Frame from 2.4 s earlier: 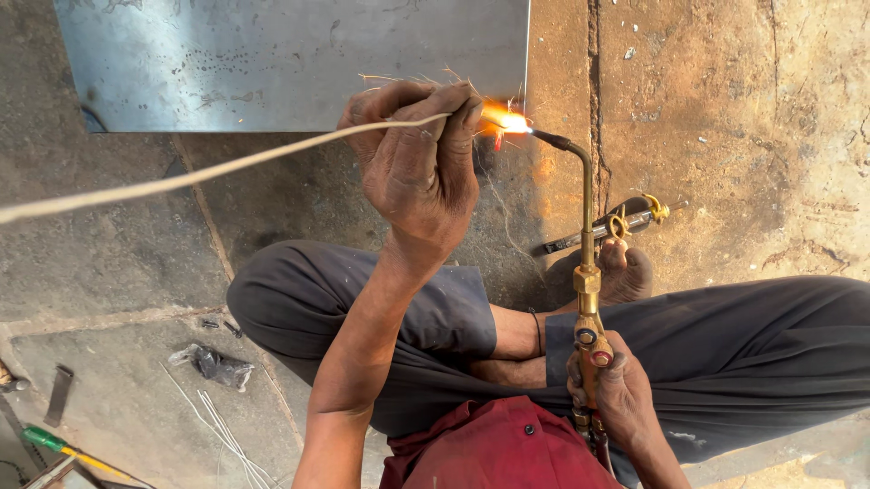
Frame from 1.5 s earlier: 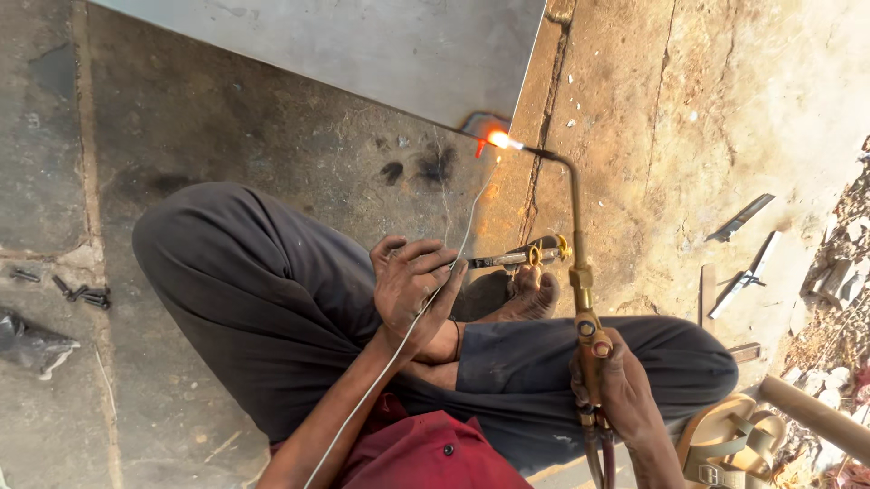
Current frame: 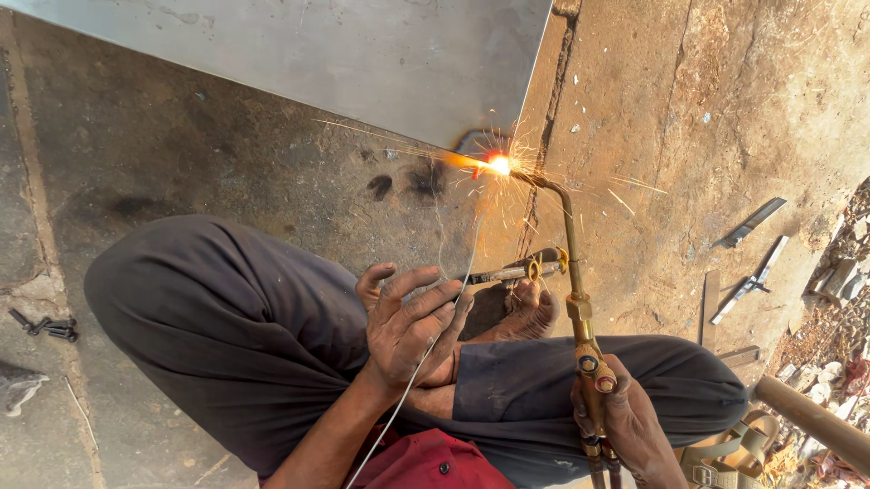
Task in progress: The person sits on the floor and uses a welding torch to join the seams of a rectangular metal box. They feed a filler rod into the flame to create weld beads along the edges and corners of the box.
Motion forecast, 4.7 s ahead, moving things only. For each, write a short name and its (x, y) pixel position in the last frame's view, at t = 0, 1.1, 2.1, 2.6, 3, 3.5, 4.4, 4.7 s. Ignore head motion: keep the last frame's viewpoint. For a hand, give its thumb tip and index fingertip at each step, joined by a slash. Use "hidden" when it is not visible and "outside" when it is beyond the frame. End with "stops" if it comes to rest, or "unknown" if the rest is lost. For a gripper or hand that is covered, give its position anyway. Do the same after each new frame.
brass welding torch: (580, 310) (630, 294) (575, 314) (567, 325) (565, 328) (565, 315) (558, 316) (557, 315)
thin wire filler rod: (427, 353) (387, 326) (562, 364) (552, 350) (546, 348) (541, 345) (533, 345) (531, 344)
left hand: (470, 301)/(449, 314) (471, 285)/(466, 253) (592, 377)/(610, 379) (596, 377)/(622, 375) (590, 380)/(615, 375) (580, 364)/(606, 359) (571, 366)/(597, 358) (570, 365)/(592, 356)
right hand: (622, 377)/(578, 380) (640, 349)/(596, 349) (601, 380)/(561, 373) (612, 392)/(560, 379) (608, 390)/(558, 383) (606, 382)/(556, 367) (599, 379)/(555, 379) (597, 378)/(556, 382)

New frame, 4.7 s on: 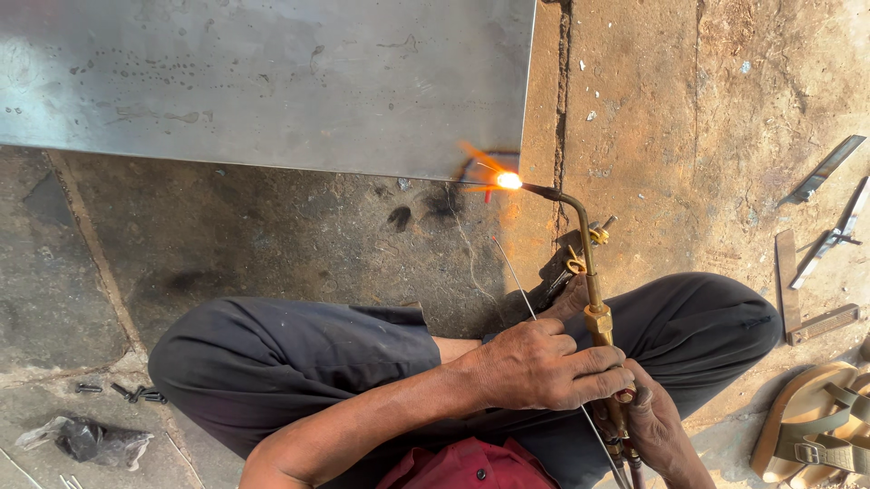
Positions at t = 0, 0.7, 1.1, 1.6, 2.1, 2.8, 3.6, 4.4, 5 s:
brass welding torch: (598, 319) (591, 315) (590, 316) (590, 315) (568, 233) (389, 403) (218, 198) (210, 181) (223, 164)
thin wire filler rod: (557, 360) (561, 375) (561, 374) (552, 365) (673, 395) outside outside outside outside
left hand: (602, 382)/(625, 372) (593, 379)/(622, 370) (590, 377)/(621, 371) (590, 377)/(616, 368) (573, 325)/(593, 306) outside outside outside outside
right hand: (646, 388)/(606, 391) (638, 383)/(599, 388) (637, 385)/(595, 383) (638, 381)/(600, 386) (622, 298)/(585, 323) (495, 478)/(463, 445) (260, 265)/(294, 271) (251, 238)/(280, 247) (257, 219)/(294, 237)

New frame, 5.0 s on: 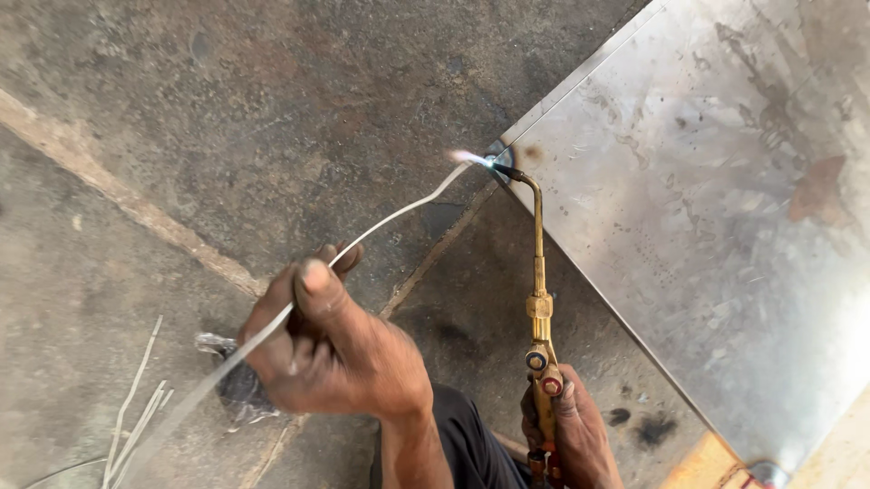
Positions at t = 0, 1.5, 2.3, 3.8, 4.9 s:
thin wire filler rod: (299, 302) (253, 307) (258, 319) (271, 320) (273, 320)
left hand: (313, 256)/(318, 256) (374, 209)/(367, 208) (375, 217)/(363, 215) (381, 221)/(368, 217) (380, 222)/(366, 222)

